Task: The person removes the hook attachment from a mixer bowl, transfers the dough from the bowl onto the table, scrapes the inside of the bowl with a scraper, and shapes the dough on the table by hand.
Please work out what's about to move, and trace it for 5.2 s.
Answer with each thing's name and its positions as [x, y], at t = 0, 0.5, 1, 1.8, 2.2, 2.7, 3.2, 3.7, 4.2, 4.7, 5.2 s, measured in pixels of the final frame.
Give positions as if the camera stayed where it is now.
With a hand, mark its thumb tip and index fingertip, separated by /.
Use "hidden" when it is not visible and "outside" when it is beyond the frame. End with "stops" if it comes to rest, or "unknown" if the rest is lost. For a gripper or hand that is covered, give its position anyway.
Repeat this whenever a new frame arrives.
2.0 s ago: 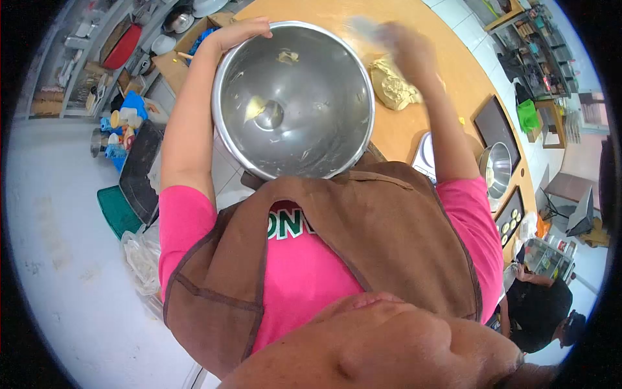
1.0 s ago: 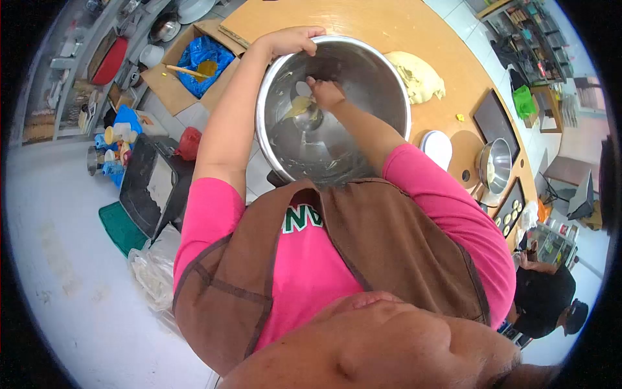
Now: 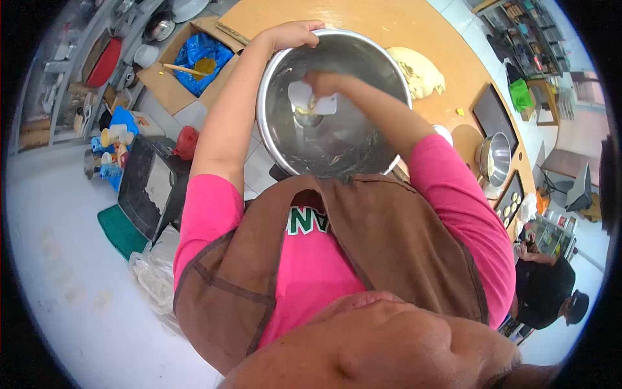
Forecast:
white plastic dough scraper: [311, 98] [339, 88] [314, 101] [304, 102] [431, 55] [377, 56] [278, 98] [295, 67] [282, 102] [300, 123] [294, 96]
left hand: [314, 44]/[327, 39] [328, 40]/[337, 37] [321, 43]/[331, 41] [317, 44]/[328, 39] stops
right hand: [314, 104]/[306, 89] [346, 87]/[340, 67] [315, 100]/[322, 90] [303, 103]/[295, 92] [433, 69]/[430, 60] [398, 73]/[389, 56] [289, 86]/[285, 84] [306, 67]/[304, 62] [287, 94]/[284, 91] [300, 112]/[297, 108] [300, 87]/[299, 86]

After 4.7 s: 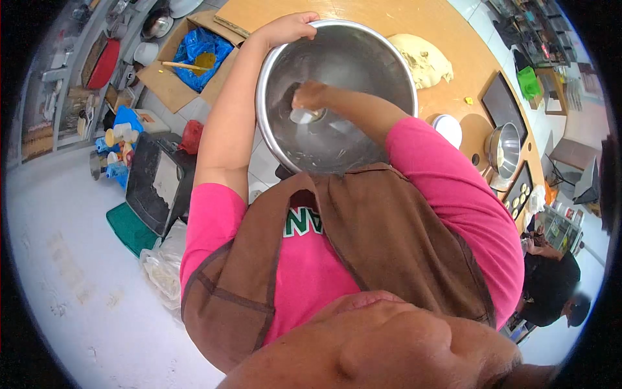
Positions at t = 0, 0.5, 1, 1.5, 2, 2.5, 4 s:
white plastic dough scraper: [304, 116] [297, 88] [307, 79] [308, 79] [310, 107] [325, 92] [342, 107]
right hand: [304, 104]/[300, 101] [303, 78]/[301, 77] [315, 83]/[310, 75] [316, 84]/[312, 73] [324, 102]/[312, 95] [325, 97]/[326, 83] [349, 118]/[332, 106]

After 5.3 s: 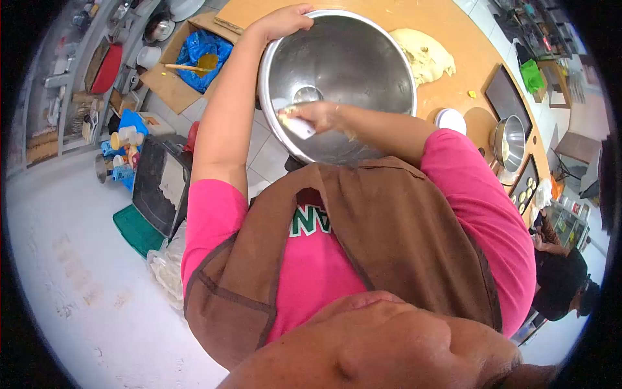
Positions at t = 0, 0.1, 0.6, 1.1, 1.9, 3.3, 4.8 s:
white plastic dough scraper: [294, 120] [308, 92] hidden hidden [379, 113] [419, 59] [430, 69]
left hand: [306, 25]/[316, 20] [303, 25]/[313, 20] [306, 22]/[316, 17] [319, 18]/[319, 18] [314, 19]/[321, 16] [309, 17]/[319, 13] [300, 21]/[310, 15]
right hand: [283, 112]/[282, 117] [300, 86]/[295, 86] [438, 59]/[437, 54] [400, 84]/[397, 78] [374, 105]/[368, 97] [415, 68]/[412, 47] [430, 56]/[436, 44]

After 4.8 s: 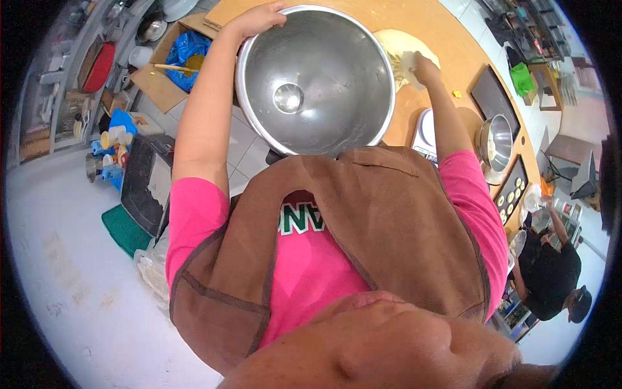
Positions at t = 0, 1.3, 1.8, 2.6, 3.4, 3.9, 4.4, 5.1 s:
large steel mixer bowl: [315, 84] [303, 86] [302, 87] [309, 84] [303, 86] [291, 91] [231, 81] [214, 113]
white plastic dough scraper: [412, 68] [277, 97] [277, 106] [266, 125] [359, 27] [421, 51] [443, 45] [452, 14]
left hand: [279, 21]/[290, 15] [269, 30]/[277, 25] [267, 33]/[277, 25] [274, 27]/[283, 21] [268, 19]/[267, 23] [247, 44]/[246, 43] [149, 89]/[145, 76] [87, 176]/[72, 147]
right hand: [413, 55]/[419, 43] [278, 91]/[281, 79] [274, 106]/[279, 91] [243, 118]/[248, 118] [361, 17]/[363, 18] [428, 55]/[420, 45] [444, 49]/[443, 39] [461, 11]/outside

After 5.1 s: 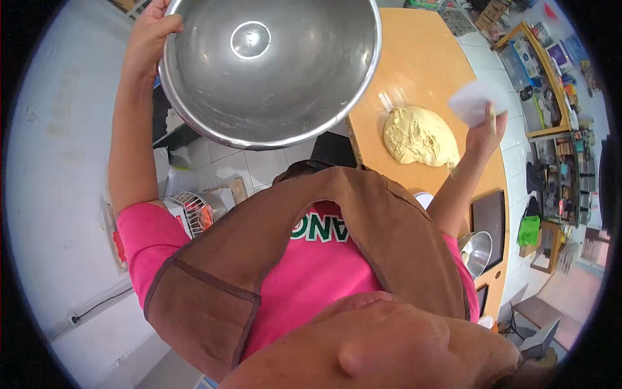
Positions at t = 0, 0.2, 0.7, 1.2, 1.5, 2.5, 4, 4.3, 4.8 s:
large steel mixer bowl: [269, 56] [300, 70] [250, 112] [202, 134] [187, 134] [180, 147] [166, 136] hidden hidden
white plastic dough scraper: [477, 102] [453, 73] [444, 125] [379, 116] [353, 121] hidden [276, 39] [261, 28] [339, 79]
left hand: [178, 21]/[185, 0] [216, 25]/[224, 10] [191, 100]/[191, 91] [186, 139]/[184, 139] [191, 153]/[190, 154] [202, 166]/[201, 170] [233, 95]/[238, 94] [238, 36]/[245, 34] [330, 75]/[330, 75]
right hand: [485, 101]/[491, 93] [463, 79]/[479, 60] [452, 110]/[457, 105] [379, 98]/[388, 96] [342, 102]/[351, 97] unknown

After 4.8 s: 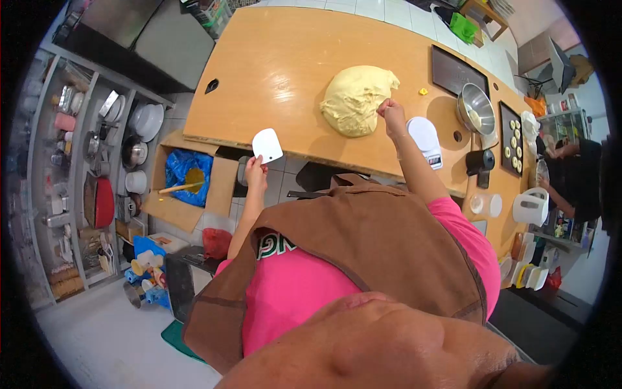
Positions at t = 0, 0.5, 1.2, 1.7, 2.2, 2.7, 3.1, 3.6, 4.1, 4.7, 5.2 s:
white plastic dough scraper: [267, 146] [275, 127] stops
large pale yellow dough mass: [356, 99] [356, 99] [356, 99] [356, 99] [356, 99] [360, 95] [360, 91] [371, 86] [368, 94] [373, 79] [364, 52]
left hand: [260, 152]/[260, 152] [266, 130]/[253, 129] [366, 130]/[367, 124] [365, 133]/[365, 131] [369, 135]/[368, 135] [353, 121]/[352, 92] [344, 107]/[352, 97] [350, 89]/[363, 74] [370, 84]/[350, 59] [373, 57]/[373, 48] [346, 74]/[340, 56]
right hand: [381, 107]/[379, 104] [371, 81]/[369, 81] [363, 66]/[370, 65] [376, 70]/[384, 70] [373, 74]/[383, 74] [373, 107]/[378, 86] [365, 109]/[362, 94] [392, 112]/[392, 85] [384, 85]/[405, 93] [394, 48]/[389, 48] [391, 76]/[401, 65]

